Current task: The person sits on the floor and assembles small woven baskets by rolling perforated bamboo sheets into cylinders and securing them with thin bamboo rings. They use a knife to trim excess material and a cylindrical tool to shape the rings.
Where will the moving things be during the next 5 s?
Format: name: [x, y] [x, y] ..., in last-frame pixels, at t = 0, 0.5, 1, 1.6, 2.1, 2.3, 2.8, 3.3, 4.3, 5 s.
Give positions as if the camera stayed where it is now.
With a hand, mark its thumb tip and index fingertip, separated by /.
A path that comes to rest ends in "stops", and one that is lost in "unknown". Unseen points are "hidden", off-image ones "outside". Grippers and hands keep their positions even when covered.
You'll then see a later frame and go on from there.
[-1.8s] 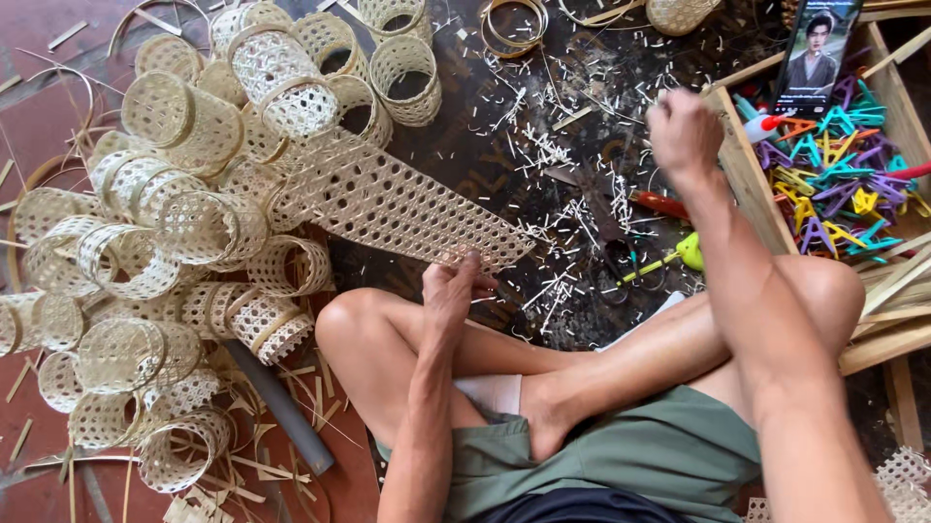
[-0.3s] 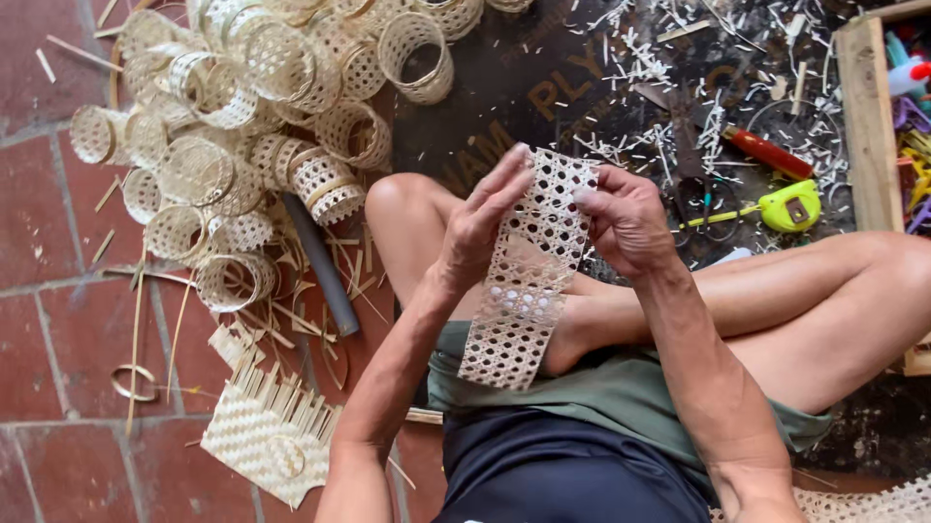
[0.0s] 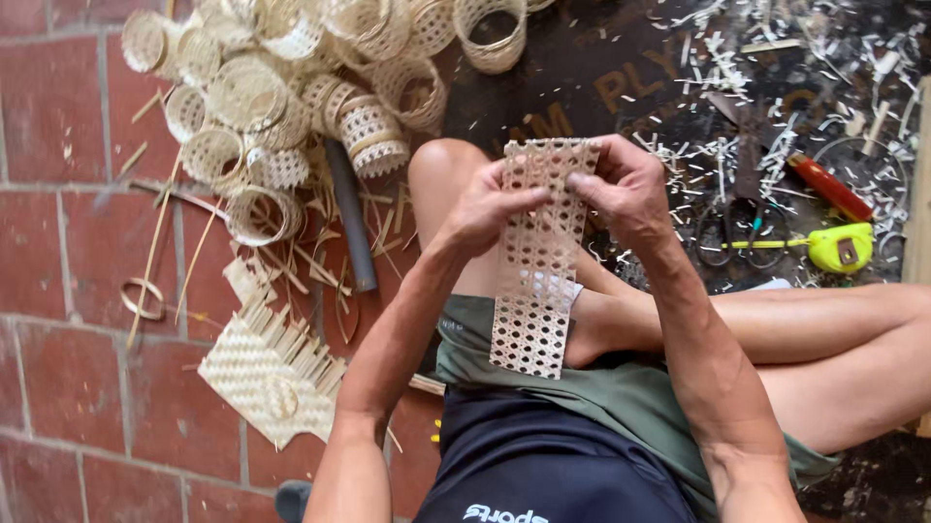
perforated woven bamboo sheet: [540, 254] [497, 246] [498, 283] [473, 260] [475, 258] [474, 241] [502, 209] [642, 134] [661, 142] [661, 143]
left hand: [543, 188]/[552, 161] [452, 184]/[447, 154] [473, 270]/[481, 250] [459, 306]/[451, 280] [468, 306]/[469, 296] [459, 290]/[461, 274] [482, 257]/[484, 249] [604, 133]/[613, 154] [655, 197]/[649, 107] [658, 189]/[660, 102]
right hand: [575, 175]/[576, 146] [573, 322]/[562, 310] [507, 260]/[503, 244] [502, 279]/[502, 263] [512, 291]/[506, 273] [501, 272]/[495, 262] [527, 252]/[529, 247] [646, 167]/[648, 169] [675, 146]/[677, 158] [676, 137]/[671, 165]

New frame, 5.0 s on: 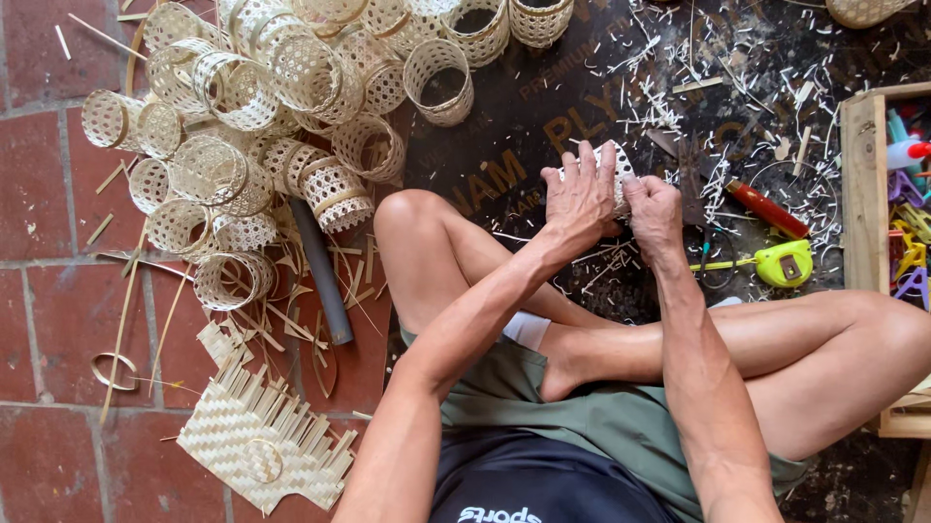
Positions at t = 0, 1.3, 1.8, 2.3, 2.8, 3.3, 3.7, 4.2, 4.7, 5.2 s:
perforated woven bamboo sheet: [611, 177] [600, 171] [618, 195] [612, 203] [612, 206] [618, 213] [618, 215] [618, 213] stops
thin bamboo ring: hidden outside [679, 200] [652, 239] [664, 208] [640, 218] [637, 228] [679, 227] [678, 250] [702, 269]
left hand: [615, 218]/[605, 141] [600, 213]/[579, 130] [623, 235]/[596, 152] [613, 243]/[587, 163] [616, 251]/[586, 166] stops
right hand: [623, 172]/[622, 197] outside [729, 181]/[726, 170] [702, 223]/[700, 215] [711, 229]/[699, 222] [682, 225]/[672, 221] [674, 257]/[674, 246] [669, 281]/[656, 262] [671, 296]/[661, 274] [682, 302]/[680, 296]

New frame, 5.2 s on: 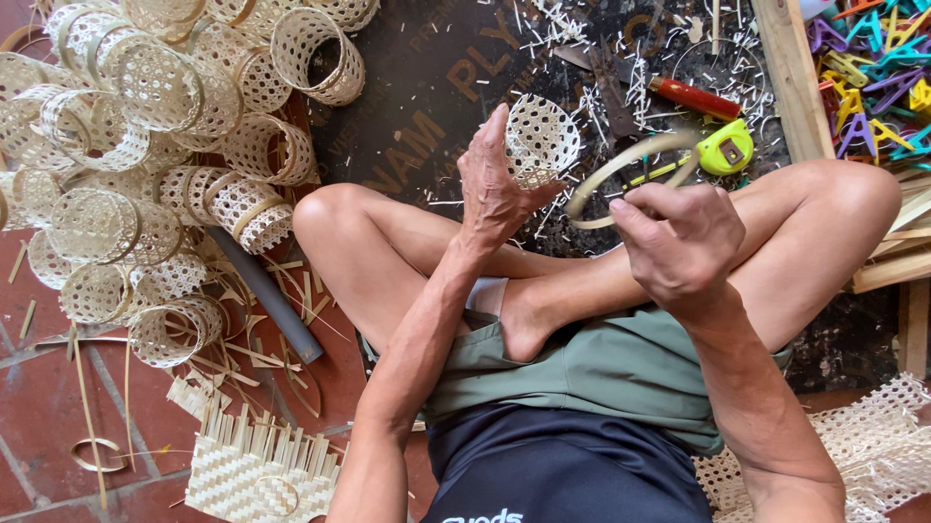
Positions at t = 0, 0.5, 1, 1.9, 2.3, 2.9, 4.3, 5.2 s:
perforated woven bamboo sheet: [540, 141] [542, 144] [546, 147] [561, 154] [559, 153] [542, 121] [497, 140] [497, 140]
thin bamboo ring: [633, 179] [688, 156] [685, 177] [577, 147] [566, 151] [544, 123] [497, 144] [497, 144]
left hand: [557, 185]/[500, 105] [560, 188]/[505, 109] [562, 190]/[512, 110] [561, 170]/[530, 114] [567, 192]/[536, 121] [554, 170]/[505, 96] [449, 112]/[459, 101] [457, 113]/[464, 103]
right hand: [623, 219]/[617, 214] [702, 178]/[686, 174] [754, 186]/[729, 179] [603, 171]/[596, 170] [595, 167]/[603, 155] [566, 74]/[565, 67] unknown

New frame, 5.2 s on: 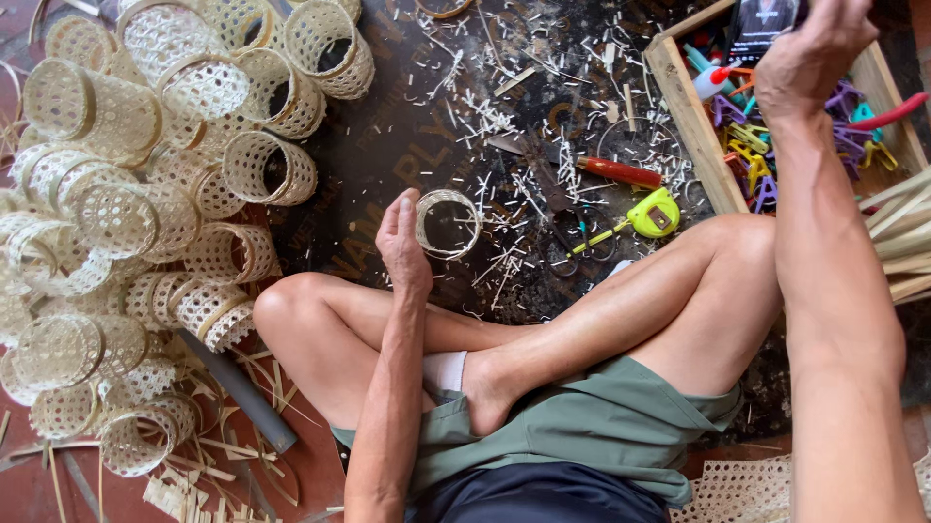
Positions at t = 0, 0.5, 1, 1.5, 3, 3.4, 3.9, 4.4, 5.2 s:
thin bamboo ring: hidden hidden hidden hidden hidden [441, 209] [452, 226] [445, 224] [456, 231]
left hand: [406, 201]/[413, 189] [426, 220]/[425, 212] [431, 221]/[428, 216] [413, 201]/[431, 215] [406, 206]/[396, 188] [409, 209]/[409, 190] [426, 231]/[406, 211] [421, 224]/[408, 212] [414, 237]/[423, 217]

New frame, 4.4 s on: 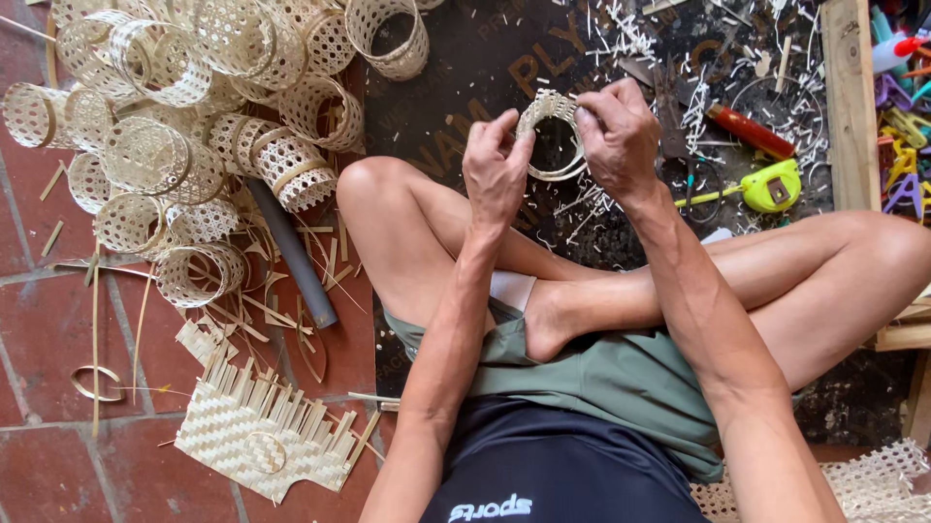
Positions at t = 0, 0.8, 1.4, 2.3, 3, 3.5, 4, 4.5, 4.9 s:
left hand: [527, 132]/[517, 116] [522, 140]/[534, 123] [527, 121]/[515, 101] [526, 91]/[534, 90] [519, 96]/[537, 99] [531, 110]/[530, 102] [532, 102]/[530, 100] [533, 102]/[533, 108] [552, 200]/[504, 91]
right hand: [581, 108]/[581, 102] [612, 129]/[607, 101] [583, 110]/[582, 96] [573, 97]/[576, 101] [573, 97]/[570, 109] [573, 108]/[567, 103] [568, 108]/[567, 100] [551, 95]/[556, 101] [589, 149]/[583, 106]

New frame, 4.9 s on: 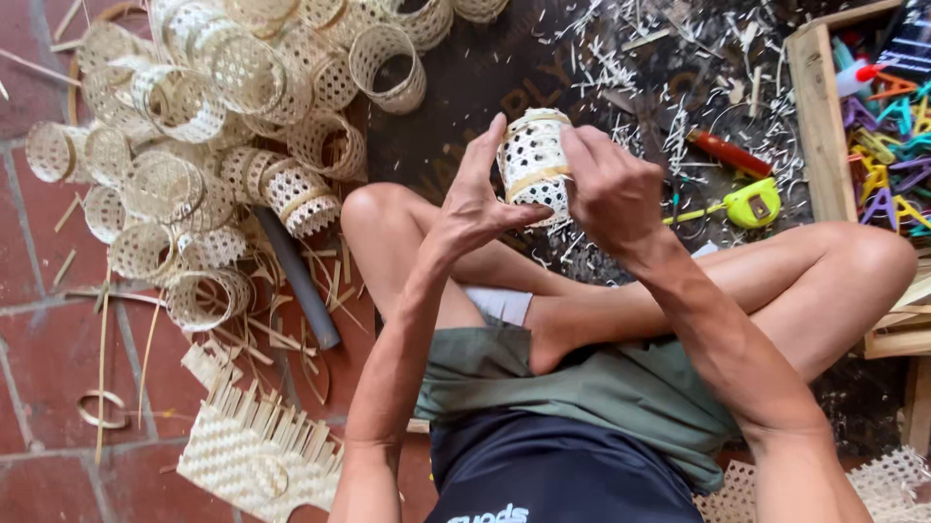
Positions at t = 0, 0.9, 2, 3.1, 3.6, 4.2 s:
perforated woven bamboo sheet: [537, 167] [573, 262] [289, 271] [322, 262] stops
thin bamboo ring: [535, 131] [575, 225] hidden hidden hidden hidden
thin bamboo ring: [538, 179] [575, 301] [288, 272] [341, 247] [341, 247] hidden
dark metal scissors: [652, 145] [652, 145] hidden [671, 118] [548, 115] [525, 205]
red-handled knife: [727, 154] [727, 154] [727, 154] [735, 163] [657, 185] [568, 209]
left hand: [544, 221]/[496, 122] [546, 319]/[558, 212] [257, 275]/[266, 274] [442, 250]/[439, 248] [521, 152]/[548, 152] [514, 155]/[535, 172]
right hand: [576, 173]/[569, 134] [595, 305]/[607, 198] [646, 206]/[676, 185] [666, 130]/[669, 128] [547, 163]/[562, 138] [861, 236]/[864, 236]

